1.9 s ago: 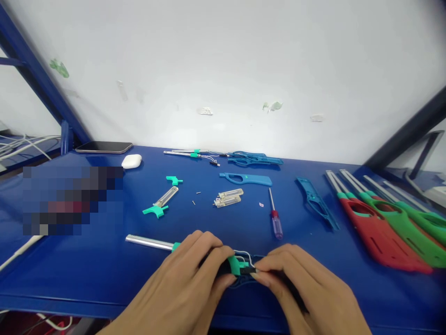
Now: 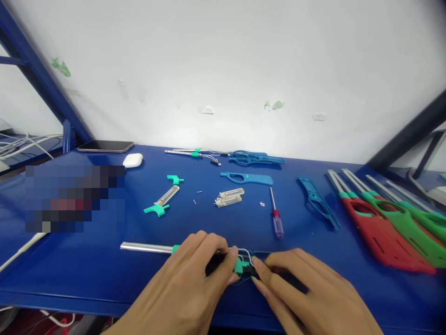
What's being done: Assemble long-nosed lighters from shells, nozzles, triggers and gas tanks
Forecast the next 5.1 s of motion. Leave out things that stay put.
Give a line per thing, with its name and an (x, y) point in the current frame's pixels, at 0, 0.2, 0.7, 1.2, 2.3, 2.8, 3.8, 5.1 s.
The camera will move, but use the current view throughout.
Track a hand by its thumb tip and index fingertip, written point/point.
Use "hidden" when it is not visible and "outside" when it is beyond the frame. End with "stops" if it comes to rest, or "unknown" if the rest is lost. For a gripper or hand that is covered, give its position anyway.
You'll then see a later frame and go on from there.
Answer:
blue lighter half-shell with metal nozzle and green trigger: (238, 266) (239, 266) (228, 261) (222, 260) (225, 260) stops
clear gas tank: (232, 193) (232, 193) (232, 193) (232, 193) (232, 193) (232, 193) (232, 193) (252, 177)
left hand: (226, 270)/(239, 260) (226, 270)/(237, 260) (199, 257)/(225, 239) (195, 247)/(202, 261) (199, 250)/(216, 241) (178, 259)/(231, 247) (189, 237)/(206, 224) (211, 196)/(210, 184)
right hand: (268, 274)/(255, 271) (268, 274)/(254, 265) (250, 301)/(235, 265) (253, 301)/(236, 267) (247, 304)/(235, 266) (254, 301)/(236, 269) (277, 270)/(256, 250) (254, 181)/(247, 181)

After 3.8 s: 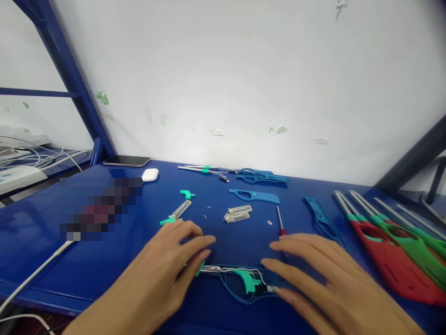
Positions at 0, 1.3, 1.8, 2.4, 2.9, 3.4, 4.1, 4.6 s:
clear gas tank: (240, 209) (260, 195) (269, 208) (265, 211) (266, 212) (256, 214) (258, 208) (282, 262)
left hand: (202, 250)/(217, 238) (221, 211)/(220, 200) (226, 212)/(225, 202) (251, 199)/(246, 200) (251, 205)/(247, 203) (265, 213)/(241, 203) (262, 207)/(248, 203) (258, 269)/(257, 262)
right hand: (286, 286)/(266, 267) (262, 199)/(255, 198) (266, 210)/(263, 207) (260, 216)/(254, 209) (260, 215)/(259, 212) (261, 217)/(255, 215) (269, 210)/(259, 211) (274, 267)/(269, 270)

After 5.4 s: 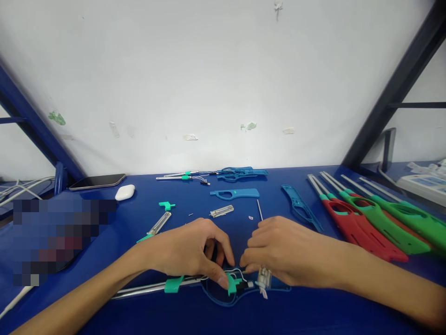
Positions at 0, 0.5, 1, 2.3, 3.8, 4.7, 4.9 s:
clear gas tank: (264, 277) (265, 286) (264, 274) (251, 239) (249, 246) stops
left hand: (238, 304)/(233, 273) (239, 302)/(229, 271) (243, 296)/(222, 272) (240, 256)/(239, 256) (241, 252)/(238, 263) stops
right hand: (259, 261)/(253, 273) (256, 260)/(255, 271) (257, 251)/(247, 259) (251, 248)/(252, 248) (249, 250)/(256, 252) stops

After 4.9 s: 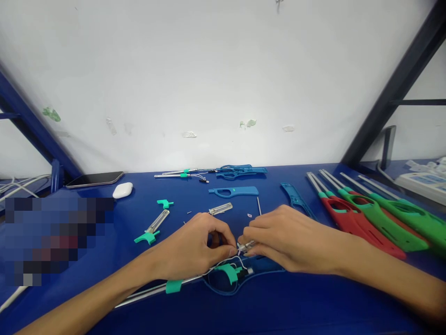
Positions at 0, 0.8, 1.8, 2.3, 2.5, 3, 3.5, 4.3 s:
blue lighter half-shell with metal nozzle and green trigger: (222, 274) (224, 275) (234, 275) stops
clear gas tank: (247, 246) (248, 246) (255, 260) (254, 264) stops
left hand: (238, 252)/(236, 262) (231, 251)/(233, 251) (233, 287)/(241, 265) (231, 284)/(239, 266) (232, 285)/(240, 267) (231, 287)/(241, 268) (231, 287)/(246, 268) (229, 287)/(244, 266)
right hand: (247, 249)/(254, 252) (246, 254)/(249, 252) (263, 263)/(256, 266) (260, 266)/(260, 270) (260, 265)/(256, 268) (274, 259)/(254, 269) (275, 260)/(255, 268) (274, 260)/(246, 262)

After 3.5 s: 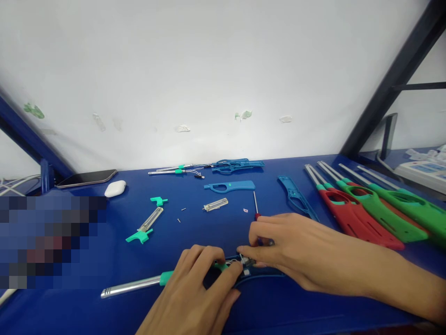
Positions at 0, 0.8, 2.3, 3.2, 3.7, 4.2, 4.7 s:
right hand: (271, 255)/(250, 264) (269, 256)/(241, 259) (269, 257)/(253, 269) (265, 259)/(253, 267) (258, 262)/(253, 265) (258, 263)/(255, 267) (258, 263)/(256, 267)

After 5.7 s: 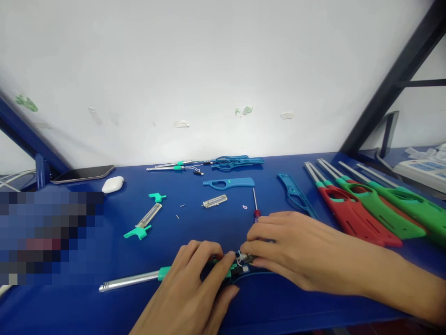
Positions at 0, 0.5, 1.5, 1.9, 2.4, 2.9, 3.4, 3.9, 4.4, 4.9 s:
left hand: (224, 280)/(236, 257) (224, 271)/(236, 262) (226, 272)/(237, 270) (226, 273)/(235, 274) (223, 270)/(234, 273) (224, 270)/(234, 274) (224, 272)/(237, 275) (221, 272)/(238, 274) (221, 274)/(240, 263) (219, 276)/(241, 261)
right hand: (254, 259)/(247, 261) (254, 260)/(240, 257) (259, 261)/(248, 264) (260, 262)/(249, 265) (259, 265)/(249, 266) (256, 267)/(249, 268) (257, 271)/(249, 270) (260, 270)/(248, 269) (261, 268)/(240, 258) (278, 298)/(256, 269)

